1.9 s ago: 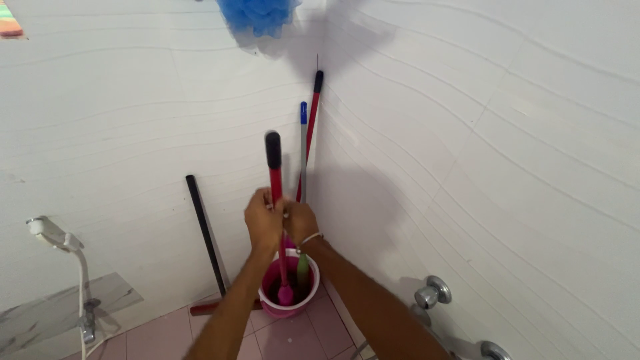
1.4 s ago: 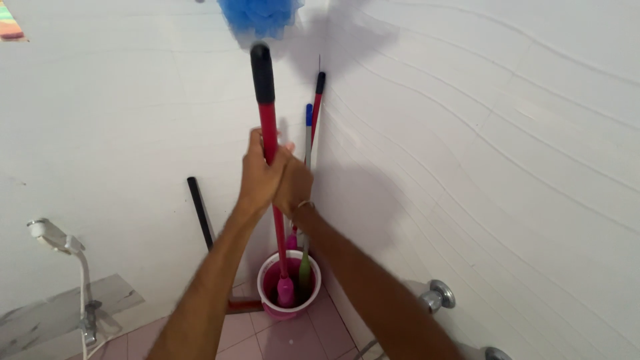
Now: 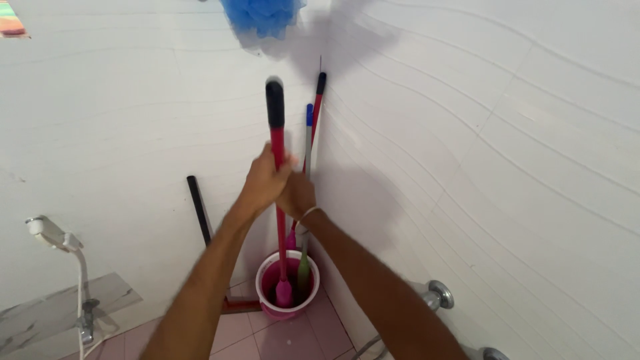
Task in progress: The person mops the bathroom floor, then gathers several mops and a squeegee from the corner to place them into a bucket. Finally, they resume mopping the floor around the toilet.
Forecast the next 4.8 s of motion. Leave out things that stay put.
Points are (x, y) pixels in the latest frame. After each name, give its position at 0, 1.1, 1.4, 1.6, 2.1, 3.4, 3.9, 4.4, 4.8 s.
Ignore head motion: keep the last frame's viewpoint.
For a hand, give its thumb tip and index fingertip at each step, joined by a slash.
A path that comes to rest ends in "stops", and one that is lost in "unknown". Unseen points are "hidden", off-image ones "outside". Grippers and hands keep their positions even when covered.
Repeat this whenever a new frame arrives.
red-handled mop with pink head: (281, 225) (283, 214) (282, 236) (276, 250) (280, 250) (287, 248) (269, 199) (277, 240) (278, 252)
left hand: (291, 158)/(285, 156) (287, 141)/(282, 120) (291, 181)/(287, 177) (280, 211)/(283, 206) (282, 194)/(276, 188) (296, 207)/(288, 196) (269, 129)/(266, 104) (281, 202)/(284, 188) (288, 219)/(284, 204)
right hand: (272, 178)/(275, 180) (271, 154)/(273, 158) (266, 191)/(272, 187) (270, 238)/(272, 236) (274, 213)/(272, 214) (281, 231)/(281, 229) (262, 153)/(262, 151) (266, 222)/(270, 216) (275, 233)/(270, 231)

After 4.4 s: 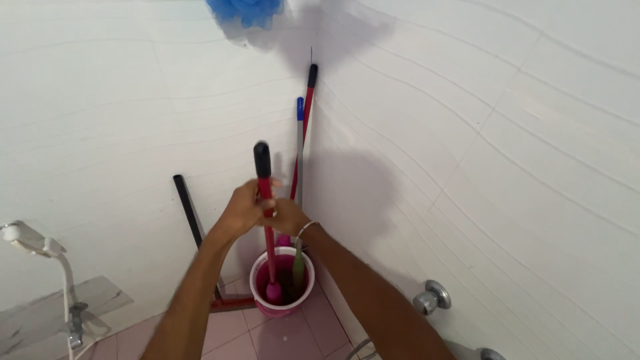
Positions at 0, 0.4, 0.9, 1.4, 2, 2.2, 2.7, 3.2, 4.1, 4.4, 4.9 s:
red-handled mop with pink head: (269, 240) (270, 252) (252, 210) (241, 188) (252, 255) (255, 261) (271, 264) (272, 262) (293, 271) (293, 279) (282, 290)
left hand: (273, 201)/(275, 186) (280, 218)/(275, 203) (246, 131)/(241, 119) (236, 78)/(230, 86) (255, 222)/(252, 218) (259, 234)/(257, 229) (278, 239)/(276, 228) (275, 242)/(272, 236) (299, 250)/(295, 238) (299, 260)/(299, 247) (289, 269)/(291, 257)
right hand: (257, 222)/(261, 215) (266, 233)/(262, 230) (246, 152)/(243, 152) (223, 130)/(230, 115) (250, 238)/(249, 237) (250, 244)/(253, 244) (270, 247)/(269, 246) (268, 245)/(269, 250) (291, 256)/(290, 251) (293, 261)/(292, 260) (282, 270)/(282, 263)

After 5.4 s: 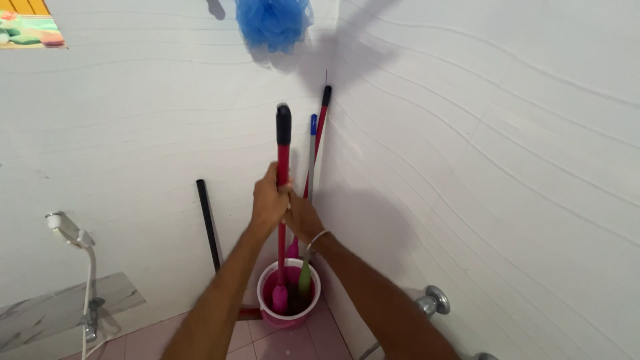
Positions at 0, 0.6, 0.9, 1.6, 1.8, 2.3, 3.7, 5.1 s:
red-handled mop with pink head: (282, 234) (277, 222) (287, 249) (280, 266) (281, 266) (276, 263) (252, 200) (170, 120)
left hand: (288, 184)/(286, 173) (289, 162)/(278, 156) (292, 213)/(292, 196) (284, 228)/(280, 225) (282, 227)/(279, 222) (281, 214)/(281, 209) (257, 121)/(254, 115) outside
right hand: (281, 205)/(282, 193) (272, 195)/(277, 177) (281, 230)/(281, 218) (277, 239)/(279, 244) (276, 242)/(278, 245) (274, 233)/(278, 239) (246, 163)/(255, 162) (115, 42)/(137, 24)

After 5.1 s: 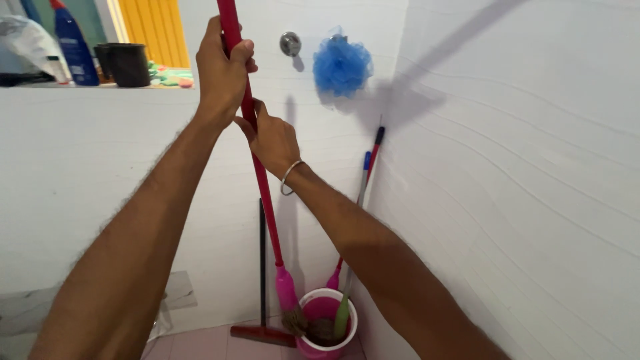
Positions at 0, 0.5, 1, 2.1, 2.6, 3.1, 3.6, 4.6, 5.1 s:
red-handled mop with pink head: (261, 175) (214, 223) (196, 288) (174, 315) (175, 322) (187, 327) (185, 323) (167, 318) (165, 319)
left hand: (246, 41)/(240, 23) (212, 122)/(207, 114) (204, 240)/(205, 229) (163, 272)/(161, 258) (178, 262)/(173, 261) (190, 270)/(182, 266) (183, 268)/(176, 265) (163, 269)/(155, 262) (157, 268)/(149, 263)
right hand: (236, 117)/(252, 105) (195, 181)/(214, 175) (196, 260)/(196, 259) (168, 277)/(169, 273) (174, 285)/(175, 285) (188, 291)/(184, 290) (182, 291)/(178, 287) (162, 291)/(162, 284) (159, 294)/(156, 286)

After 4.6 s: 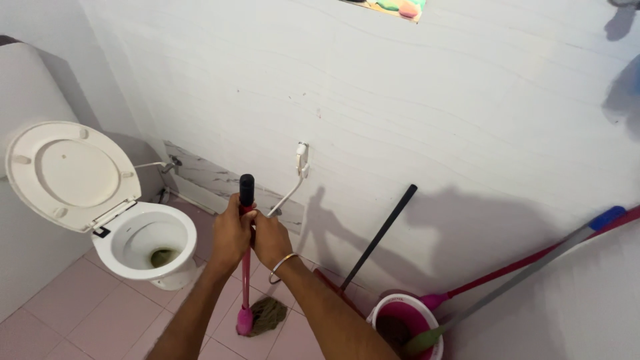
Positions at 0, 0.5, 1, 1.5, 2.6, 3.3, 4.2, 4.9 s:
red-handled mop with pink head: (246, 259) (242, 262) (234, 265) (232, 265) (230, 270) (229, 271) (223, 270) (223, 274)
left hand: (253, 211)/(248, 201) (245, 211)/(240, 202) (235, 211)/(228, 205) (229, 211)/(218, 201) (232, 217)/(221, 204) (226, 216)/(213, 203) (220, 212)/(202, 194) (218, 217)/(200, 203)
right hand: (249, 230)/(252, 223) (245, 233)/(245, 223) (239, 232)/(238, 221) (233, 231)/(232, 221) (231, 234)/(235, 232) (230, 230)/(232, 230) (223, 229)/(224, 228) (214, 237)/(217, 236)

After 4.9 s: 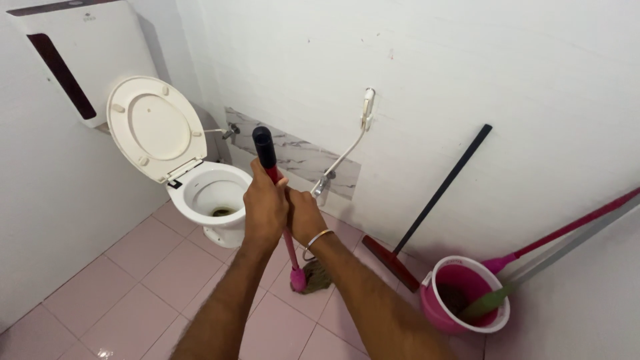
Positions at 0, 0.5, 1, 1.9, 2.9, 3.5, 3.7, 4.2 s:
red-handled mop with pink head: (287, 235) (285, 229) (288, 229) (278, 237) (362, 236) (398, 261) (365, 260) (244, 286)
left hand: (284, 178)/(268, 166) (283, 175)/(269, 161) (284, 174)/(267, 164) (281, 181)/(280, 198) (419, 202)/(413, 213) (477, 243)/(460, 257) (434, 242)/(424, 245) (268, 280)/(259, 293)
right hand: (277, 202)/(278, 202) (277, 198)/(280, 195) (278, 203)/(284, 197) (268, 218)/(263, 216) (353, 224)/(345, 227) (384, 259)/(378, 257) (356, 264)/(351, 262) (244, 280)/(239, 281)

